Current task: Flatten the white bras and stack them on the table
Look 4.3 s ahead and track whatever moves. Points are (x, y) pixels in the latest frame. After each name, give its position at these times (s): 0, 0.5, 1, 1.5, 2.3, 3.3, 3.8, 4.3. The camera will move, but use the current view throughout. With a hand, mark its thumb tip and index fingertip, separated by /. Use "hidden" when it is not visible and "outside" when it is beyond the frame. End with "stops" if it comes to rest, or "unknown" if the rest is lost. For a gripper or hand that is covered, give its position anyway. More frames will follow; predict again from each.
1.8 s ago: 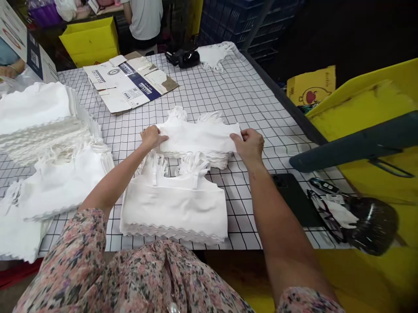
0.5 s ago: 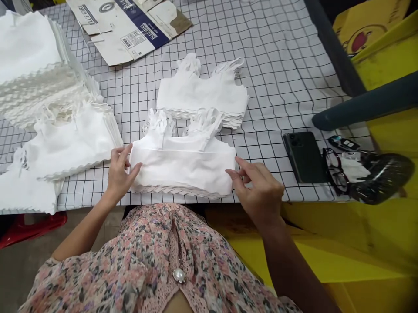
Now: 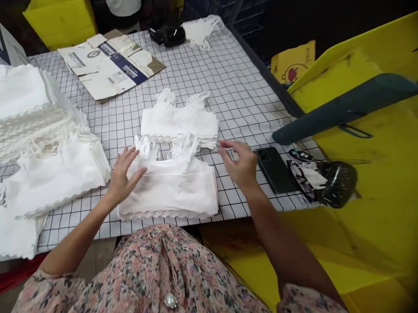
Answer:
white bra: (180, 121) (177, 123) (183, 123) (191, 111) (176, 190) (169, 190) stops
white bra: hidden hidden hidden (181, 128) (181, 128) (177, 124) (186, 123) (194, 116)
left hand: (145, 169)/(142, 152) (146, 124)/(143, 119) (153, 120)/(146, 120) (152, 102)/(148, 95) (129, 190)/(126, 177) (143, 124)/(144, 120) (157, 126)/(150, 122) (138, 101)/(134, 93)
right hand: (216, 150)/(213, 144) (207, 116)/(206, 117) (217, 118)/(220, 118) (225, 102)/(228, 101) (216, 187)/(215, 181) (206, 119)/(210, 119) (216, 122)/(222, 122) unknown

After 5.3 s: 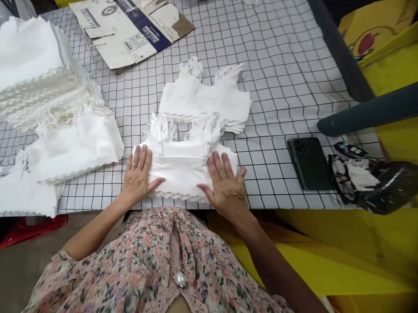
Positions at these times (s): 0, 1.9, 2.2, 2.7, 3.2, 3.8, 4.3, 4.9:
white bra: (205, 100) (232, 68) (188, 165) (187, 171) (182, 170) stops
white bra: hidden (207, 99) (207, 99) (207, 99) (207, 99) (206, 99) (211, 100) (228, 65)
left hand: (165, 179)/(155, 149) (155, 48)/(151, 31) (142, 154)/(138, 142) (153, 173)/(148, 151) (155, 108)/(157, 99) (167, 89)/(164, 85) (174, 94)/(170, 90) (171, 34)/(168, 38)
right hand: (196, 182)/(205, 155) (297, 50)/(314, 44) (235, 157)/(236, 148) (218, 178)/(223, 156) (254, 102)/(249, 105) (254, 85)/(255, 85) (245, 101)/(251, 95) (278, 52)/(285, 46)

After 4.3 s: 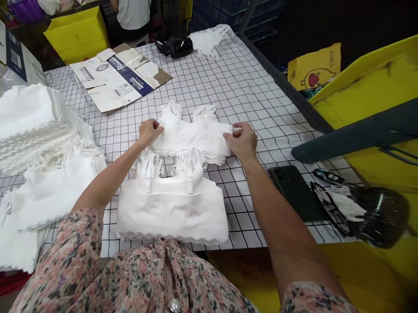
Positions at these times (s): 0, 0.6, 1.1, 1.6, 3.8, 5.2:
white bra: (194, 136) (199, 116) (171, 203) (177, 214) (173, 210) hidden
white bra: hidden (188, 142) (188, 142) (188, 142) (199, 149) (177, 214)
left hand: (161, 131)/(157, 129) (151, 94)/(148, 98) (131, 191)/(125, 192) (145, 210)/(137, 187) (130, 132)/(128, 136) (134, 203)/(127, 201)
right hand: (224, 135)/(229, 130) (238, 105)/(243, 101) (211, 203)/(211, 195) (202, 218)/(207, 195) (260, 138)/(261, 135) (212, 216)/(225, 214)

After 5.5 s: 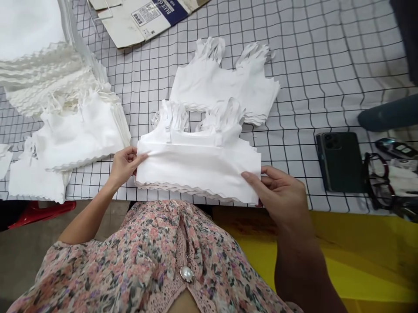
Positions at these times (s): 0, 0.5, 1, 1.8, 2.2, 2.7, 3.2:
white bra: (224, 89) (224, 89) (218, 84) (231, 86) (250, 47) (200, 149) (196, 165)
left hand: (150, 155)/(140, 159) (169, 166)/(161, 138) (172, 81)/(172, 77) (189, 84)/(184, 75) (180, 28)/(180, 20) (150, 142)/(145, 137) (155, 162)/(150, 144)
right hand: (239, 174)/(248, 183) (213, 172)/(223, 145) unknown

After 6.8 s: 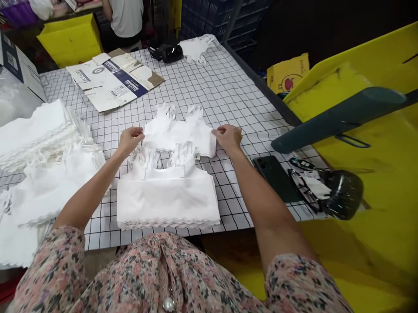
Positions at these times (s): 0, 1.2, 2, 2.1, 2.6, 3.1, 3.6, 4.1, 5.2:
white bra: (179, 135) (193, 124) (171, 201) (168, 199) (168, 200) (168, 200) (168, 200) (168, 200) hidden
white bra: hidden (181, 141) (181, 141) (181, 141) (179, 137) (184, 135) (190, 133) (186, 151) (169, 200)
left hand: (144, 136)/(143, 132) (134, 107)/(132, 102) (144, 202)/(139, 181) (153, 206)/(147, 180) (141, 136)/(142, 134) (156, 135)/(150, 131) (163, 131)/(155, 127) (119, 145)/(114, 147) (144, 210)/(135, 186)
right hand: (213, 132)/(215, 133) (233, 106)/(241, 102) (196, 199)/(199, 178) (188, 204)/(189, 178) (213, 138)/(216, 139) (215, 132)/(221, 132) (217, 129)/(224, 133) (231, 154)/(233, 154) (189, 213)/(192, 186)

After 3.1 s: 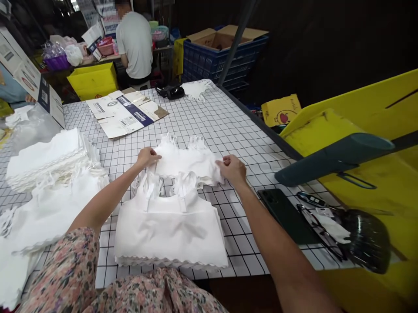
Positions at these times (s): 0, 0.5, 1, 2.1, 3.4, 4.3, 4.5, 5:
white bra: (188, 163) (194, 162) (190, 183) (172, 232) (170, 235) (170, 235) (170, 235) hidden
white bra: hidden hidden hidden (185, 167) (180, 160) (187, 166) (186, 208) (170, 237)
left hand: (161, 160)/(155, 157) (168, 157)/(161, 153) (126, 170)/(121, 172) (145, 241)/(138, 212) (160, 161)/(156, 154) (121, 145)/(121, 141) (120, 194)/(121, 188) (127, 233)/(130, 224)
right hand: (219, 161)/(224, 161) (220, 158)/(227, 162) (235, 188)/(238, 187) (194, 249)/(196, 218) (202, 162)/(204, 160) (223, 152)/(226, 154) (236, 210)/(226, 202) (230, 253)/(215, 248)

